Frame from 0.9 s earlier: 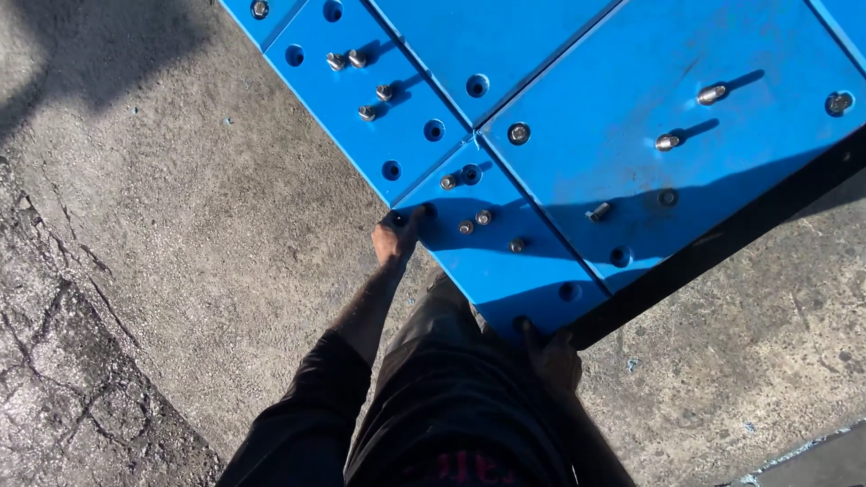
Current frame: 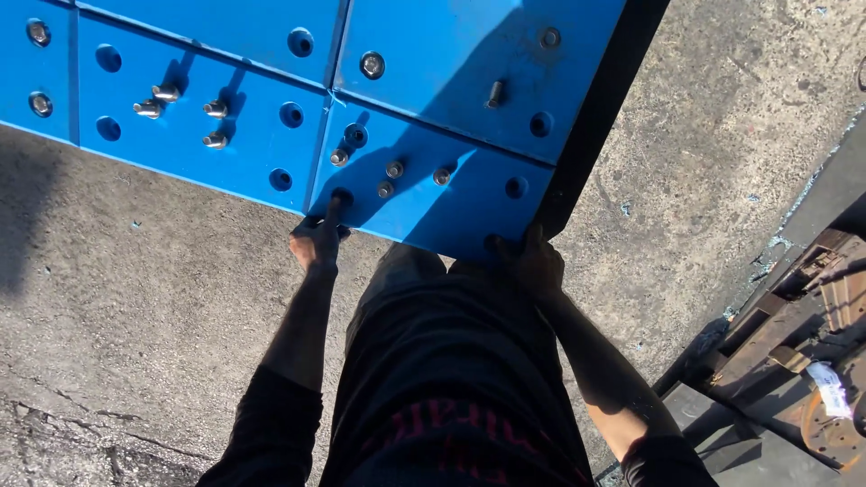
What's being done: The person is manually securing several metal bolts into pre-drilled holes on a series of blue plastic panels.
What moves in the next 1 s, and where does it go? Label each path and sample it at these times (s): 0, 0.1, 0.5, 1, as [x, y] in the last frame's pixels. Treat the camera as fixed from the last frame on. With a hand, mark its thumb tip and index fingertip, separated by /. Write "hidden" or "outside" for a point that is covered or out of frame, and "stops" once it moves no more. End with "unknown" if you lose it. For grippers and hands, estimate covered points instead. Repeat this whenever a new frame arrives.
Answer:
small blue plastic panel with bolts on top: [428, 181] [427, 182] [453, 175] [510, 209]
left hand: [339, 198]/[332, 218] [337, 196]/[332, 214] [359, 182]/[353, 204] [424, 210]/[417, 236]
right hand: [494, 240]/[531, 218] [493, 238]/[532, 216] [512, 236]/[548, 222] [559, 273]/[590, 268]

